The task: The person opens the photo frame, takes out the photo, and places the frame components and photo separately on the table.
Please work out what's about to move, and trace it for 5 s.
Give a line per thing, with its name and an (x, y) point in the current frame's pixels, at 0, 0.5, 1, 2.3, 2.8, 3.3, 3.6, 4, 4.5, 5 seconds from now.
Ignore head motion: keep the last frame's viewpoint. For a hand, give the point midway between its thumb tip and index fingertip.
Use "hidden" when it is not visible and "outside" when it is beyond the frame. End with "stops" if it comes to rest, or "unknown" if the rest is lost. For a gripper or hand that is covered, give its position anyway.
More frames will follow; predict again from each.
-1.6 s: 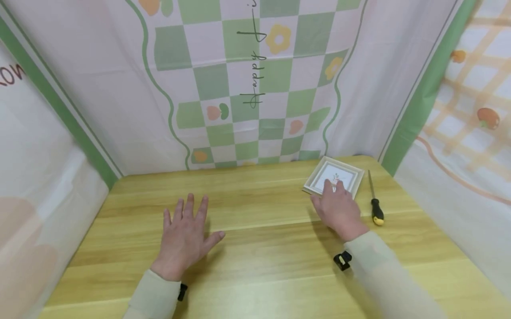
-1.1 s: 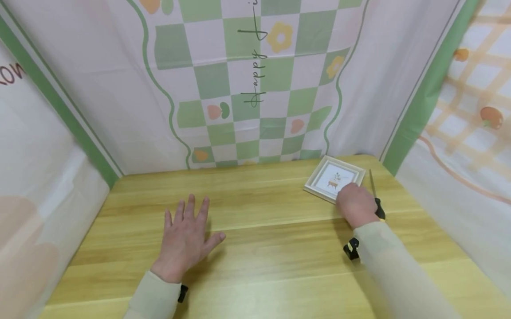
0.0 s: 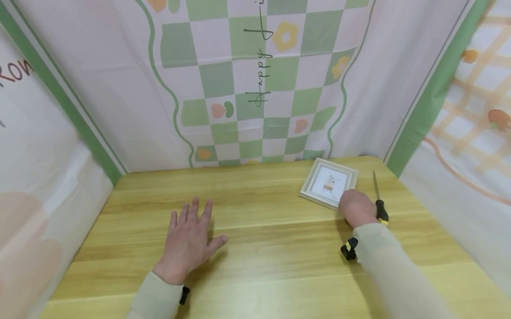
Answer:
white photo frame: (329, 184) (318, 187) (306, 192) (277, 205) (270, 210) (267, 211) (265, 209) (264, 207) (260, 204) (258, 205)
left hand: (228, 219) (230, 220) (232, 221) (257, 231) (265, 233) (264, 234) (262, 234) (261, 232) (266, 215) (266, 199)
right hand: (359, 207) (350, 207) (342, 210) (317, 218) (312, 222) (309, 218) (307, 218) (303, 216) (293, 207) (283, 200)

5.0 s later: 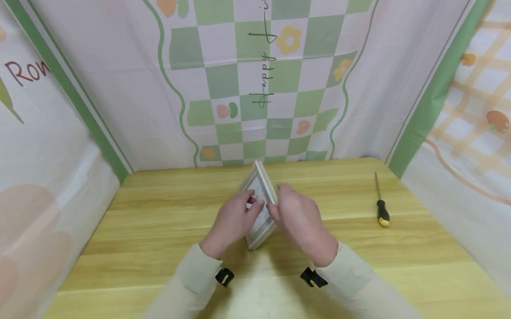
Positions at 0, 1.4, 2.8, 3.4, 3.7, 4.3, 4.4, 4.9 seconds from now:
white photo frame: (261, 201) (228, 189) (233, 216) (236, 221) (237, 222) (239, 225) stops
left hand: (269, 196) (245, 192) (227, 210) (230, 219) (230, 220) (231, 221) (231, 221) (233, 225)
right hand: (285, 197) (242, 212) (268, 239) (269, 247) (268, 248) (269, 250) (270, 250) (272, 237)

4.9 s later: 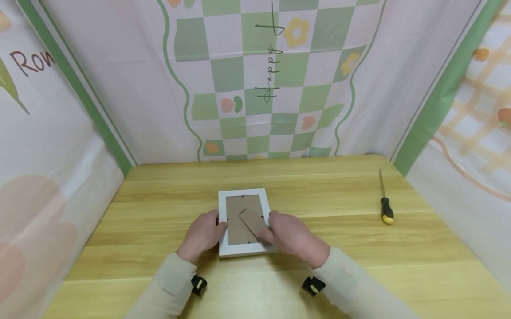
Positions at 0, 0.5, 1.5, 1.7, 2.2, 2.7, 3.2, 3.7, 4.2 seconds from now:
white photo frame: (245, 222) (250, 223) (262, 224) stops
black and yellow screwdriver: (385, 198) (385, 198) (385, 198) (385, 198) (385, 198) (385, 198) (381, 188) (380, 193) hidden
left hand: (236, 220) (240, 226) (252, 227) (255, 227) (257, 228) stops
right hand: (275, 233) (286, 224) (299, 224) (300, 221) (331, 203) (377, 202) (396, 204) (397, 211) unknown

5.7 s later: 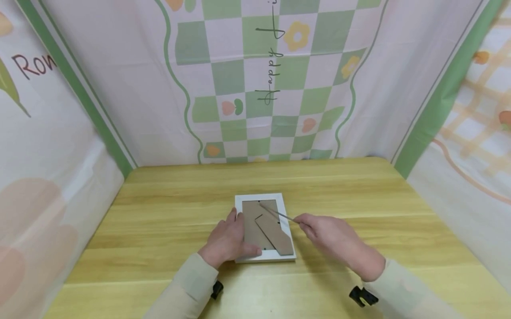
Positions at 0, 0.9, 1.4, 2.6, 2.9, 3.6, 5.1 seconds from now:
black and yellow screwdriver: (293, 220) (293, 221) (300, 209) (293, 209) (292, 208) (295, 200) (296, 199)
right hand: (308, 223) (304, 228) (309, 213) (310, 219) (311, 217) (313, 207) (315, 207)

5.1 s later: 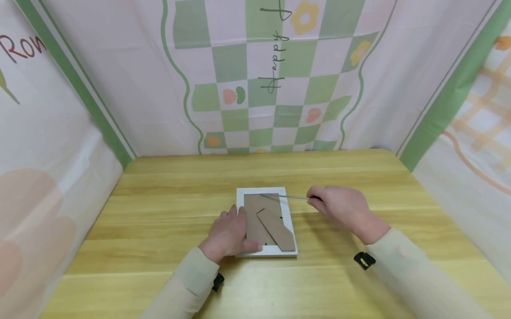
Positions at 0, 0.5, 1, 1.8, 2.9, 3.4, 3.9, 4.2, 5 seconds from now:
black and yellow screwdriver: (306, 198) (306, 190) (305, 186) (303, 195) (305, 185) (304, 182) (304, 184) (308, 184) (303, 185)
right hand: (319, 201) (319, 191) (319, 187) (318, 198) (318, 185) (318, 182) (317, 182) (321, 186) (317, 184)

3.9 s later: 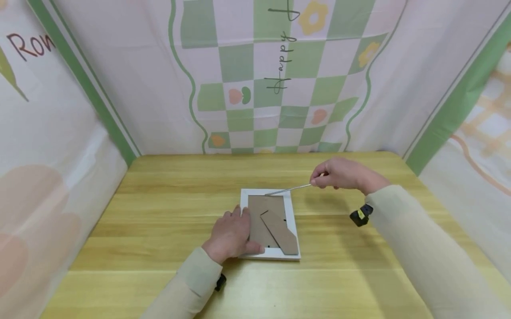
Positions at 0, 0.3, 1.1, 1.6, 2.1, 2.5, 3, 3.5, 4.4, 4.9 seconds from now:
black and yellow screwdriver: (309, 185) (313, 186) (308, 187) (309, 184) (316, 184) (316, 191) (301, 196) (289, 200) (285, 198) (285, 196)
right hand: (322, 184) (326, 188) (322, 186) (322, 184) (335, 191) (333, 201) (317, 207) (306, 210) (301, 207) (300, 205)

